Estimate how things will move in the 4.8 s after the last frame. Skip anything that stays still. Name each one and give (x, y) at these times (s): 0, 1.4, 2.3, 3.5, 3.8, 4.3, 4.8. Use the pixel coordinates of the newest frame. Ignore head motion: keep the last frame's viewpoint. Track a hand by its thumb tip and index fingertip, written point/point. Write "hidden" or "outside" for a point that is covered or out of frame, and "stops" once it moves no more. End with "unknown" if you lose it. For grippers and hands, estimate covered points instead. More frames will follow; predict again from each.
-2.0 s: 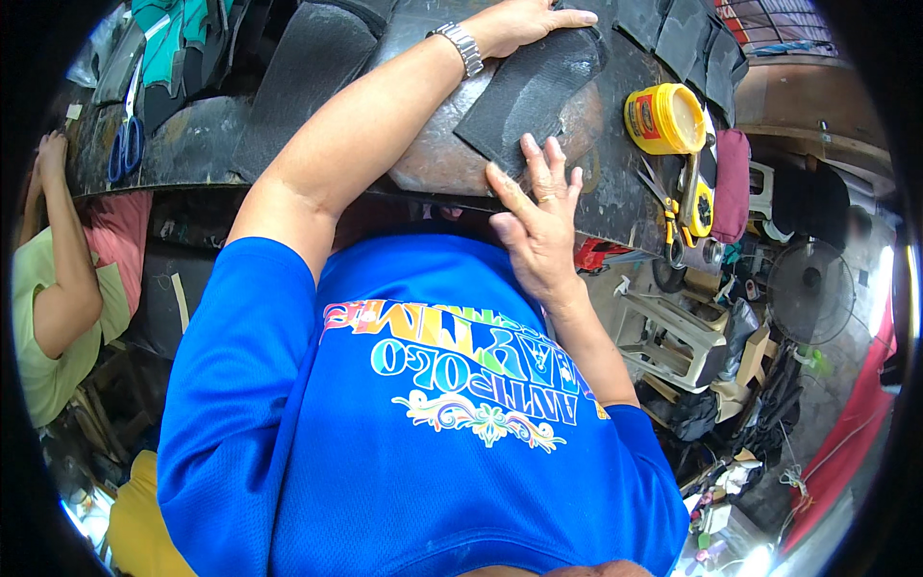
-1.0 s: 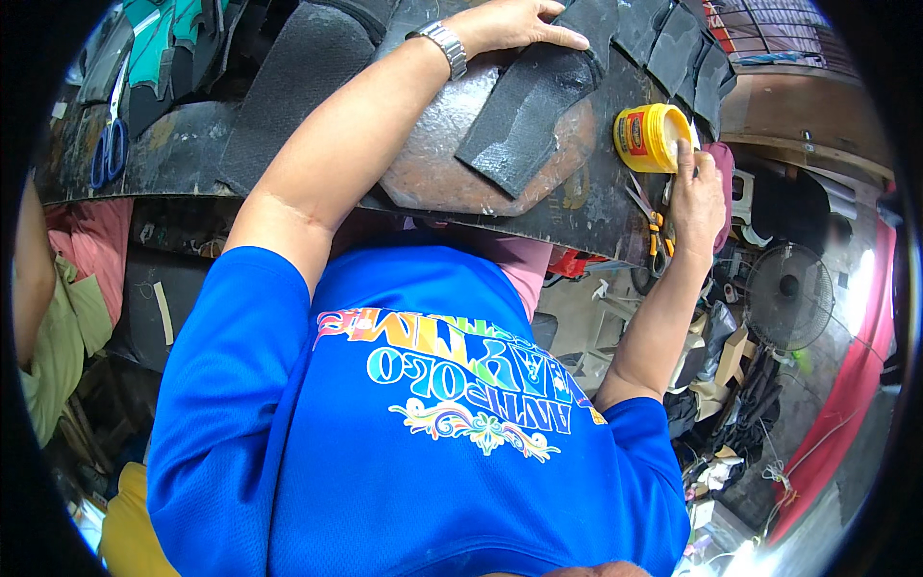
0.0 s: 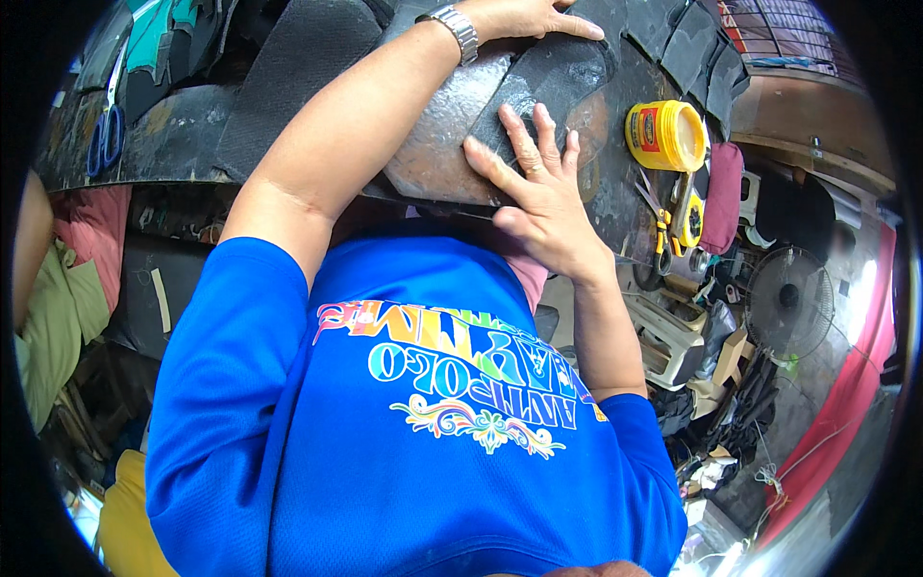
black fabric shoe panel: (548, 75) outside outside outside outside hidden hidden
black fabric shoe panel: (300, 61) (300, 61) hidden (360, 24) (358, 29) (344, 31) (462, 112)
left hand: (602, 35)/(578, 26) outside outside outside outside outside (451, 72)/(486, 61)
right hand: (479, 222)/(470, 154) (631, 215)/(676, 194) (593, 198)/(644, 179) (727, 160)/(750, 132) outside outside (717, 98)/(686, 86)

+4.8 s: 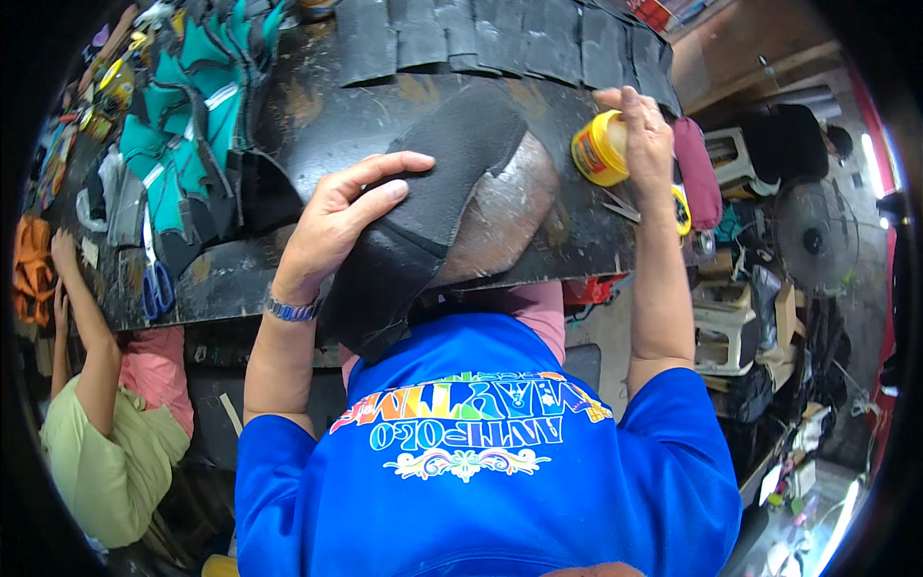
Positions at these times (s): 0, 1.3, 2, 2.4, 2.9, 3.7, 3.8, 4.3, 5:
black fabric shoe panel: (421, 216) (418, 243) (423, 247) stops
left hand: (402, 190)/(425, 169) (451, 197)/(452, 162) (432, 211)/(423, 164) (413, 215)/(418, 182) (410, 212)/(420, 180) (411, 210)/(420, 179) (412, 210)/(421, 179) (410, 210)/(422, 179) (425, 212)/(420, 176)
right hand: (624, 93)/(601, 96) (487, 191)/(515, 139) (479, 225)/(469, 165) (454, 302)/(431, 244) (475, 179)/(484, 123) (472, 183)/(455, 146) (475, 169)/(467, 127) (527, 177)/(522, 161) (505, 200)/(508, 155)

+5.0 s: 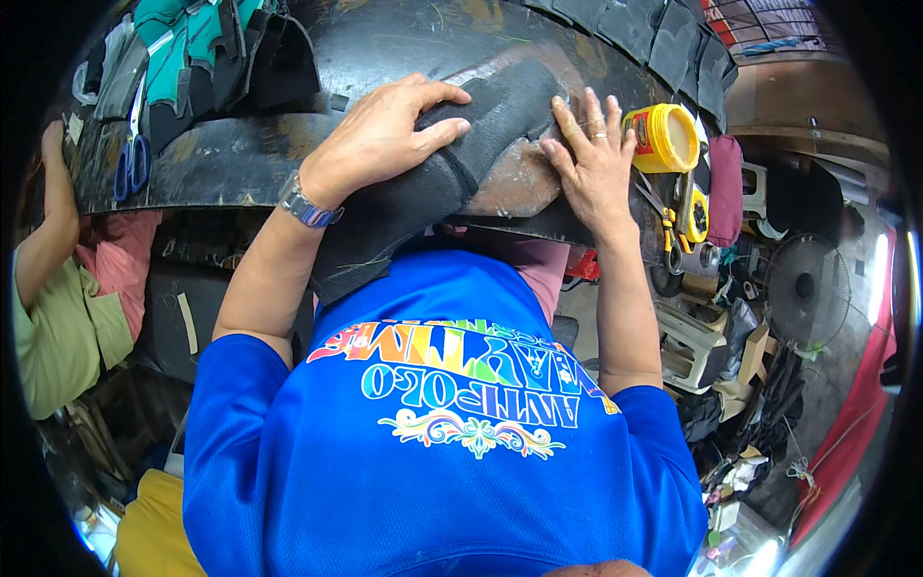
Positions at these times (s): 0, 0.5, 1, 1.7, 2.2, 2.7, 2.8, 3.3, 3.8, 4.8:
black fabric shoe panel: (447, 166) (444, 170) (489, 144) (523, 125) (526, 142) (534, 115) (531, 105) (523, 112) (548, 75) (548, 75)
left hand: (457, 131)/(462, 93) (447, 156)/(446, 84) (503, 166)/(519, 99) (550, 99)/(550, 92) (557, 85)/(568, 96) (579, 66)/(576, 75) (577, 69)/(572, 72) (566, 81)/(546, 38) (631, 124)/(654, 63) (650, 165)/(647, 98)
right hand: (540, 146)/(557, 103) (527, 150)/(529, 118) (640, 160)/(646, 132) (674, 163)/(688, 165) (578, 158)/(585, 83) (530, 186)/(531, 122) (525, 171)/(529, 116) (486, 222)/(479, 171) (664, 159)/(703, 147) (650, 153)/(690, 157)

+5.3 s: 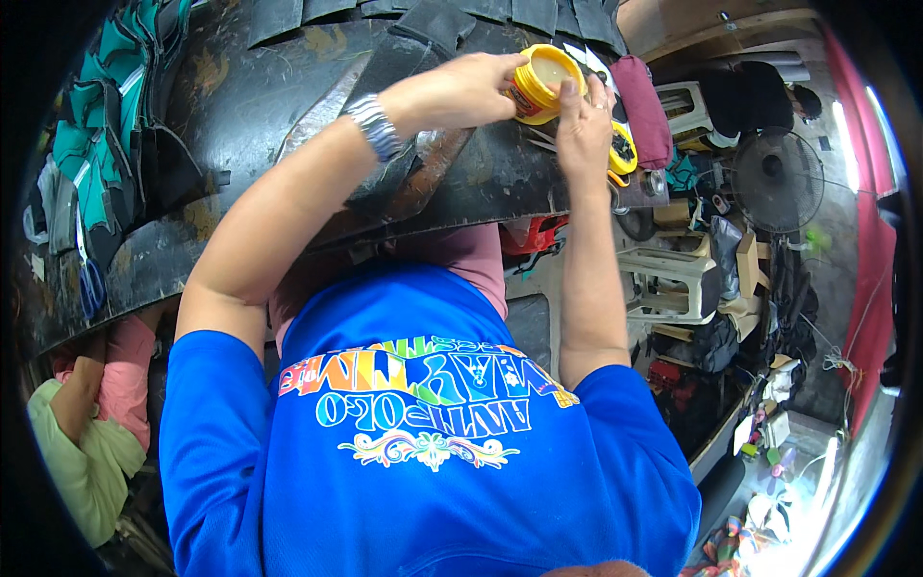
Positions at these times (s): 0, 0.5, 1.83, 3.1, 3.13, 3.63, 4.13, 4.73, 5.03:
black fabric shoe panel: (392, 69) (407, 108) (398, 100) (401, 111) (401, 109) (399, 117) (399, 108) outside outside
left hand: (499, 102)/(531, 61) (380, 114)/(393, 59) (365, 104)/(394, 76) (364, 92)/(386, 84) (364, 92)/(386, 84) (371, 92)/(382, 84) (382, 68)/(377, 47) outside unknown
right hand: (561, 84)/(552, 78) (578, 50)/(597, 68) (410, 166)/(373, 150) (380, 192)/(366, 148) (376, 203)/(366, 153) (418, 203)/(401, 162) (402, 223)/(402, 174) (497, 175)/(547, 124) (493, 171)/(550, 128)

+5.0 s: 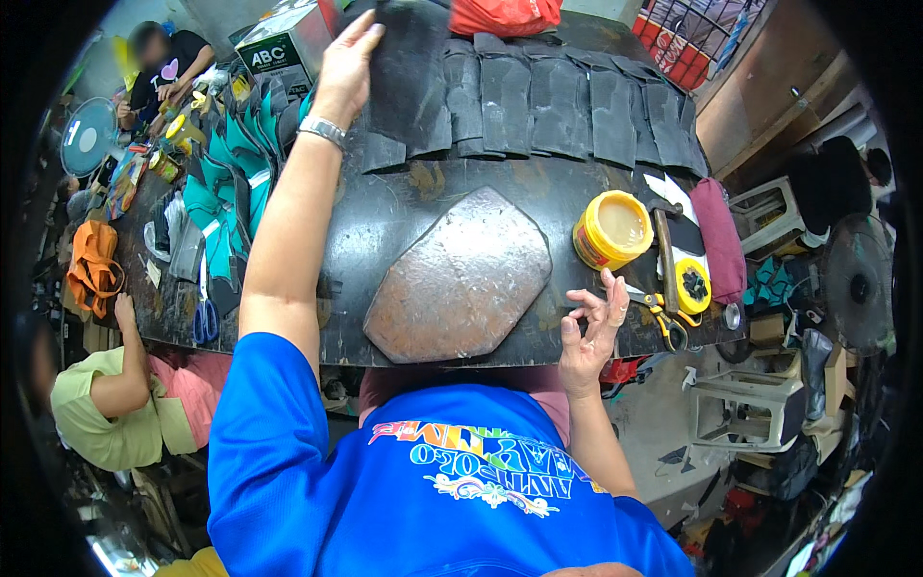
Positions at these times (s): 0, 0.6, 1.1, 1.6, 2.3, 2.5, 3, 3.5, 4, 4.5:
black fabric shoe panel: (411, 65) (448, 81) (444, 103) (444, 103) (444, 103) (444, 103) (444, 103) (444, 103) hidden hidden
black shoe panel with teal lining: hidden hidden hidden (252, 200) (214, 209) (343, 168) (149, 243) (142, 307) (111, 347) (363, 299)
stack of teal and black shoe panels: (235, 180) (235, 180) (235, 180) (235, 180) (258, 195) (217, 228) (285, 190) (283, 222) (283, 221) (288, 215)
left hand: (379, 25)/(377, 9) (423, 49)/(419, 39) (395, 71)/(397, 55) (246, 165)/(230, 167) (152, 203)/(146, 175) (272, 185)/(284, 148) (129, 286)/(122, 260) (143, 341)/(134, 316) (116, 377)/(100, 353) (358, 257)/(360, 254)
right hand: (560, 318)/(617, 276) (548, 323)/(603, 275) (555, 318)/(608, 272) (557, 306)/(606, 261) (556, 306)/(605, 261) (552, 311)/(604, 265) (440, 294)/(485, 209) (297, 257)/(289, 180) (323, 201)/(353, 135) (630, 176)/(628, 172)

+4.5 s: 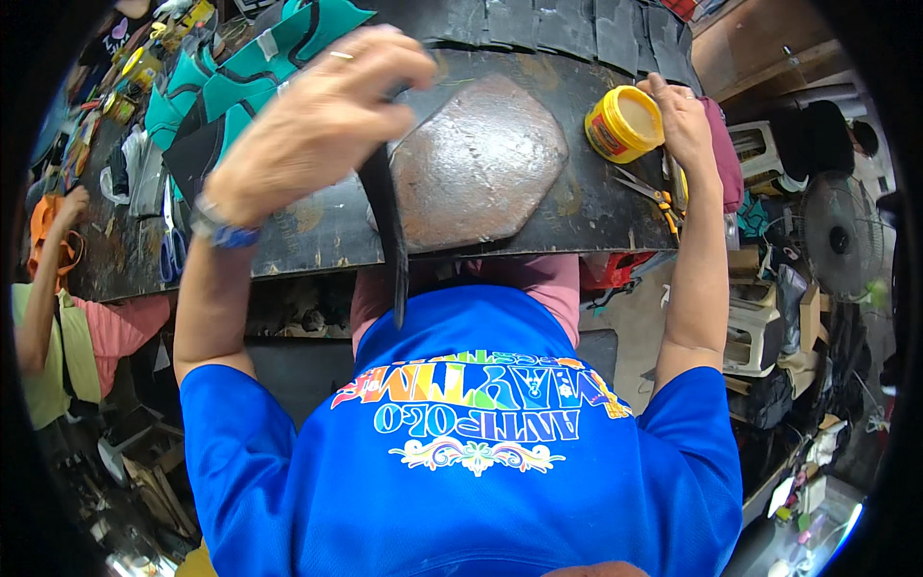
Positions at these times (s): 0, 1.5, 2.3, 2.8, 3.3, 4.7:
black shoe panel with teal lining: (378, 173) (451, 197) (452, 190) (436, 210) (435, 213) (470, 169)
left hand: (372, 125)/(378, 120) (493, 153)/(497, 121) (462, 161)/(454, 132) (437, 172)/(445, 164) (438, 181)/(439, 175) (468, 100)/(483, 72)
right hand: (648, 76)/(638, 76) (518, 131)/(538, 91) (497, 222)/(479, 178) (641, 114)/(655, 115) (579, 126)/(558, 134) (534, 175)/(506, 117)

